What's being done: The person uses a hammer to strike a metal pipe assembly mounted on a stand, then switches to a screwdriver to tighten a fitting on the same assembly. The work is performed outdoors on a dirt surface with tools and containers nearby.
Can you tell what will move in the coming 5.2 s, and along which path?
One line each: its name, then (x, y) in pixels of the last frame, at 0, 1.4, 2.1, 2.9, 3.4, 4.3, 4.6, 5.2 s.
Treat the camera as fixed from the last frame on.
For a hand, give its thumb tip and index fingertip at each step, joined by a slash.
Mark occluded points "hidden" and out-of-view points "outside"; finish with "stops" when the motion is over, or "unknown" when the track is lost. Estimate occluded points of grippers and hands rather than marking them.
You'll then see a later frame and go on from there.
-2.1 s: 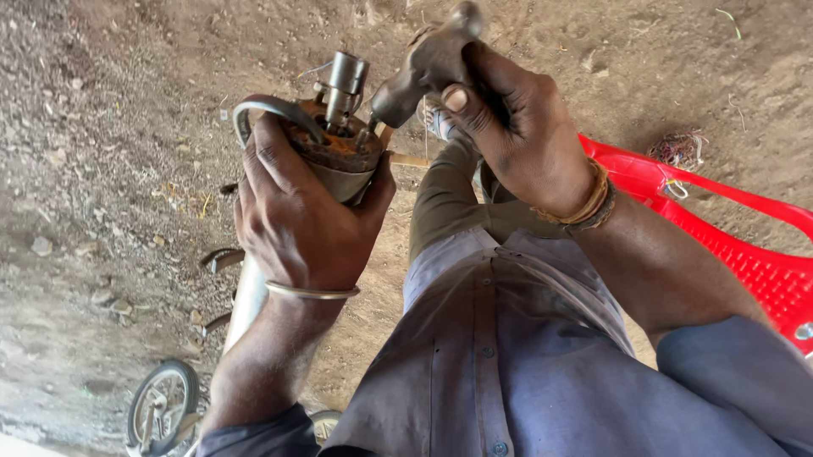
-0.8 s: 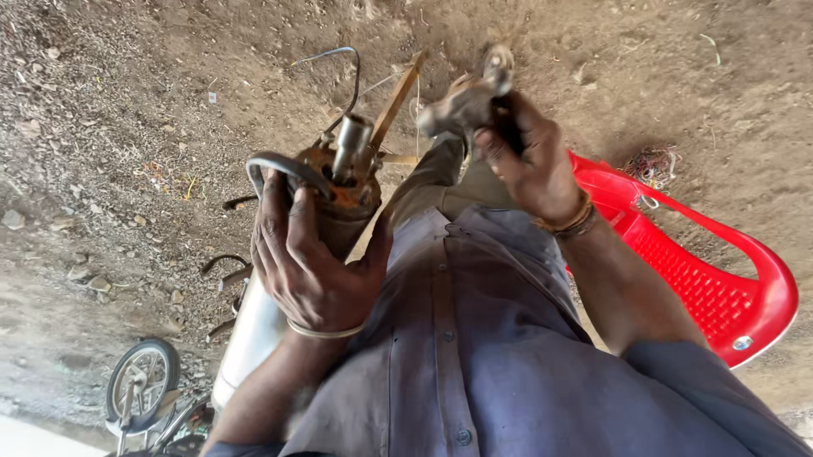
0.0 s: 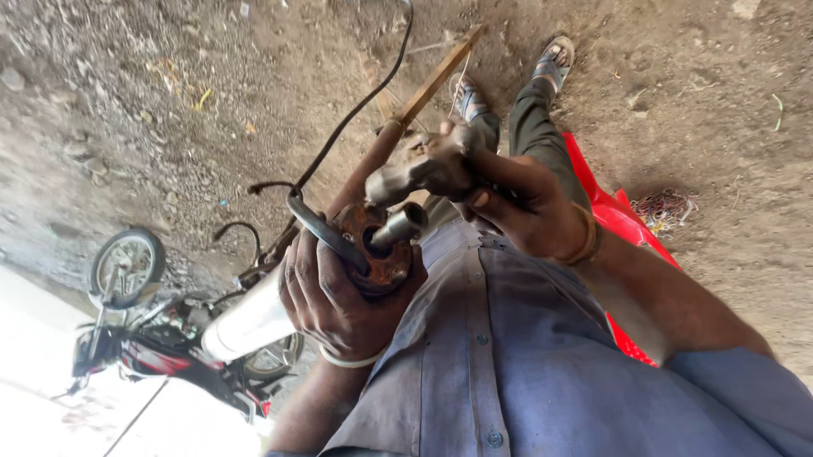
ball-peen hammer: (445, 168) outside (189, 250) (232, 195) (228, 205) (255, 215) outside (502, 105)
left hand: (413, 246)/(321, 229) (409, 443)/(380, 395) (266, 270)/(272, 274) (281, 223)/(284, 247) (276, 230)/(281, 254) (320, 278)/(309, 284) (540, 292)/(464, 258) (403, 214)/(323, 195)

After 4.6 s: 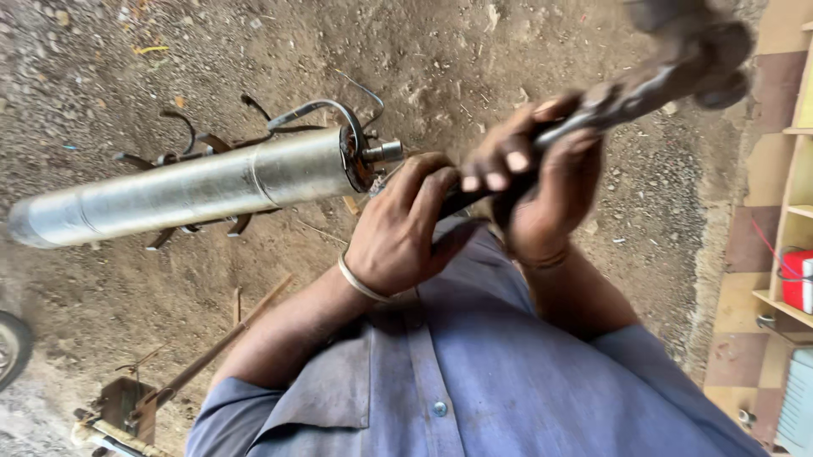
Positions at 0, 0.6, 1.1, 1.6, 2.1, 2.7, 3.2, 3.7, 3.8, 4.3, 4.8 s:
ball-peen hammer: (591, 117) (450, 160) (400, 141) (391, 144) (389, 146) (435, 151) (392, 186) (402, 203) (408, 213) (397, 199) (408, 189)
left hand: (459, 219)/(439, 168) (371, 176)/(339, 123) (364, 168)/(325, 124) (363, 166)/(321, 124) (362, 166)/(321, 125) (369, 172)/(333, 128) (355, 186)/(329, 133) (345, 193)/(316, 136) stops
right hand: (572, 143)/(535, 116) (459, 157)/(436, 166) (408, 145)/(382, 150) (397, 142)/(383, 143) (394, 144)/(384, 144) (439, 149)/(407, 146) (398, 193)/(378, 190) (397, 210)/(384, 212) (390, 218)/(385, 216) (365, 195)/(364, 176) (383, 179)/(383, 165)

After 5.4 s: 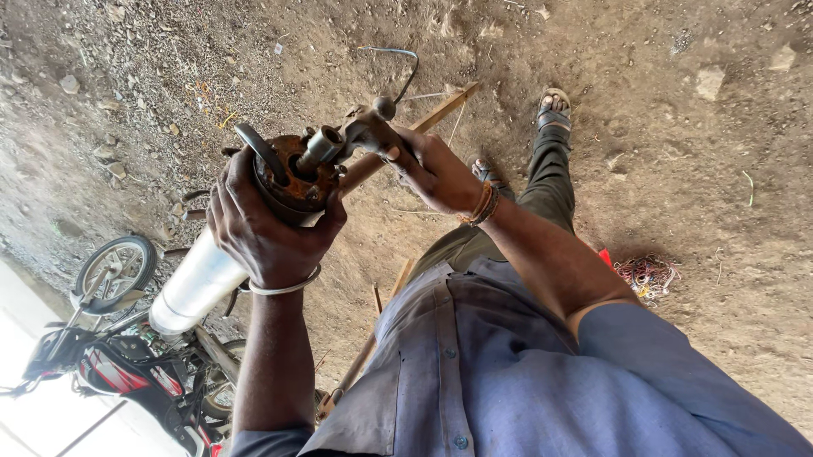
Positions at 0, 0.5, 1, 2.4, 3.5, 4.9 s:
ball-peen hammer: (387, 145) (379, 141) (385, 141) (413, 177) (404, 185) (380, 181)
right hand: (391, 153)/(382, 148) (385, 152)/(386, 159) (389, 152)/(378, 156) (420, 188)/(414, 196) (409, 197)/(409, 203) (384, 183)/(382, 192)

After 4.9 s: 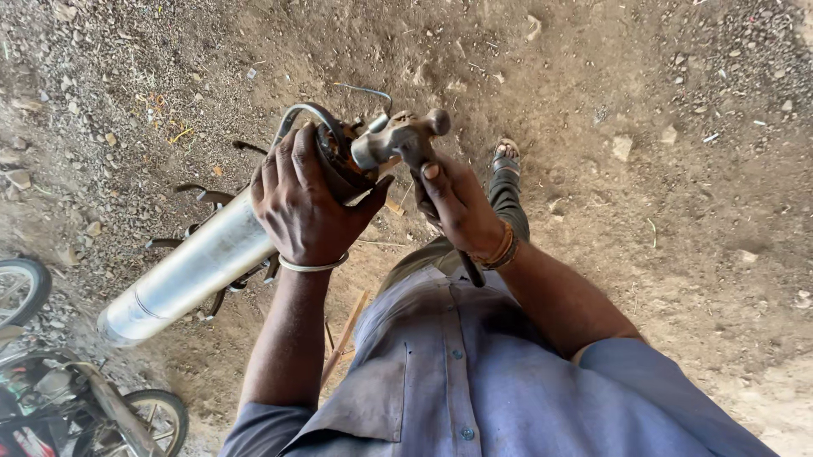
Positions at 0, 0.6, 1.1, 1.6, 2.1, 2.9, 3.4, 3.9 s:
ball-peen hammer: (423, 171) (427, 166) (424, 167) (446, 157) (550, 158) outside (90, 34) hidden
left hand: (383, 177)/(306, 122) (383, 176)/(302, 121) (379, 171)/(305, 122) (378, 172)/(305, 123) (386, 171)/(300, 113) (341, 146)/(276, 108) (315, 130)/(281, 101) (365, 150)/(292, 81)
right hand: (433, 170)/(417, 184) (426, 167)/(408, 183) (426, 172)/(404, 178) (451, 153)/(427, 166) (501, 106)/(500, 114) outside/(61, 57) outside/(32, 72) unknown

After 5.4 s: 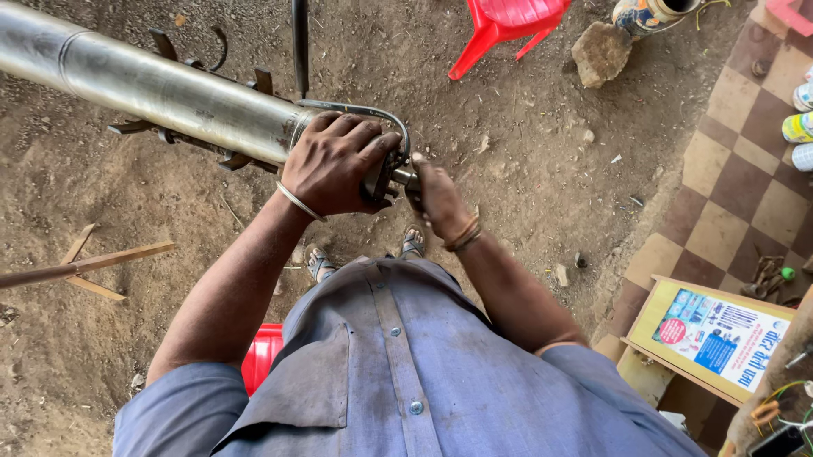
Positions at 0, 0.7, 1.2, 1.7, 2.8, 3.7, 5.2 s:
blue-handled screwdriver: hidden hidden hidden hidden (706, 360) (488, 186) (459, 193)
left hand: (388, 198)/(397, 133) (393, 202)/(358, 109) unknown
right hand: (423, 144)/(410, 185) (478, 155)/(454, 192) (558, 302)/(544, 306) (659, 455)/outside (697, 359)/(707, 347) (493, 204)/(488, 178) (460, 205)/(454, 181)

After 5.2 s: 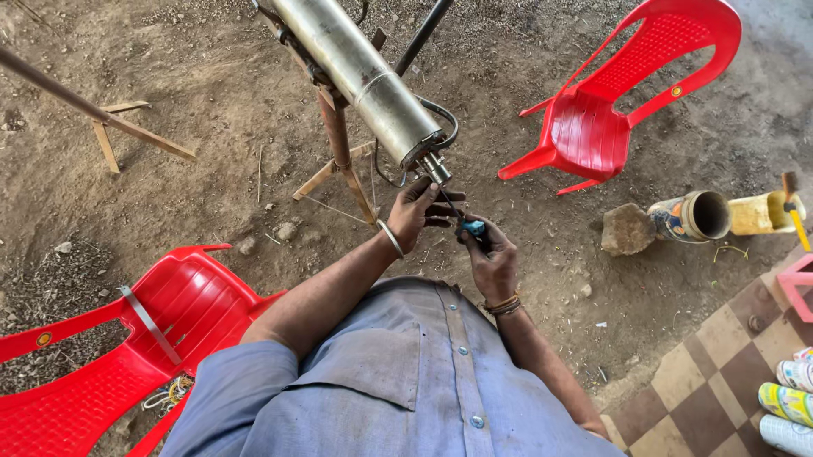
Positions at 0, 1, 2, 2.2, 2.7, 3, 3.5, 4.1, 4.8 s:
left hand: (439, 176)/(454, 171) (440, 173)/(454, 170) (449, 182)/(454, 180) (450, 186)/(456, 183) (448, 185)/(454, 184) (446, 186)/(453, 184) (409, 156)/(438, 109) (430, 159)/(444, 118) (416, 157)/(443, 125)
right hand: (459, 229)/(466, 208) (473, 221)/(481, 202) (474, 215)/(460, 223) (476, 233)/(488, 216) (463, 232)/(471, 218) (467, 232)/(461, 221) (461, 221)/(452, 209) (458, 217)/(468, 198) (479, 198)/(477, 195)

